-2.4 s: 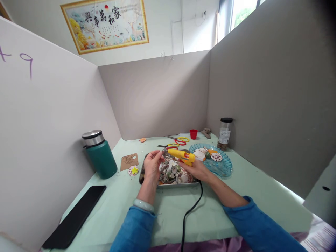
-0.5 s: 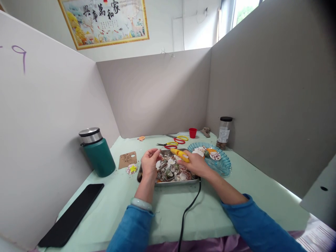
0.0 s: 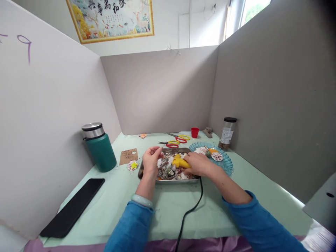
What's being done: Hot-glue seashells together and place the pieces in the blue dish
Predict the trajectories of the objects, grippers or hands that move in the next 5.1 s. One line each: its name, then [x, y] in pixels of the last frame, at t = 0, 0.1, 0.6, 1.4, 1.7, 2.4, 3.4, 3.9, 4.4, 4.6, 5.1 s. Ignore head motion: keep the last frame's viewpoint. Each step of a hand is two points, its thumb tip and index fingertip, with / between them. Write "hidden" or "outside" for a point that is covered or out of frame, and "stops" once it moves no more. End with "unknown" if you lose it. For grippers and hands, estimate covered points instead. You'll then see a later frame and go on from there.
small white seashell: [161, 148] [161, 148] [159, 146] [164, 148] [165, 149] [168, 149] [171, 150] stops
left hand: [163, 148]/[158, 148] [163, 148]/[158, 148] [160, 146]/[156, 147] [166, 148]/[161, 149] [166, 149]/[163, 149] [168, 150]/[166, 148] [170, 152]/[170, 150] [168, 151]/[169, 148] [171, 151]/[169, 147] stops
right hand: [184, 171]/[186, 163] [182, 170]/[184, 162] [172, 173]/[168, 171] [179, 145]/[177, 147] [179, 146]/[179, 146] [172, 153]/[177, 149] [173, 153]/[177, 149] [173, 153]/[175, 148] [179, 148]/[176, 147] [177, 149]/[173, 148] [176, 152]/[173, 148]

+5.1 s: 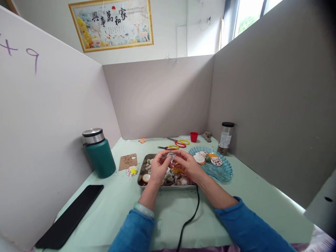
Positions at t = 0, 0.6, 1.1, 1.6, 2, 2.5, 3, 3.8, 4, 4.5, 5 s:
right hand: [175, 157]/[172, 153] [174, 159]/[171, 154] [175, 156]/[177, 155] [176, 157]/[177, 158] [177, 157]/[177, 159] [177, 157]/[177, 159] [175, 157]/[176, 151] [173, 160]/[172, 156] stops

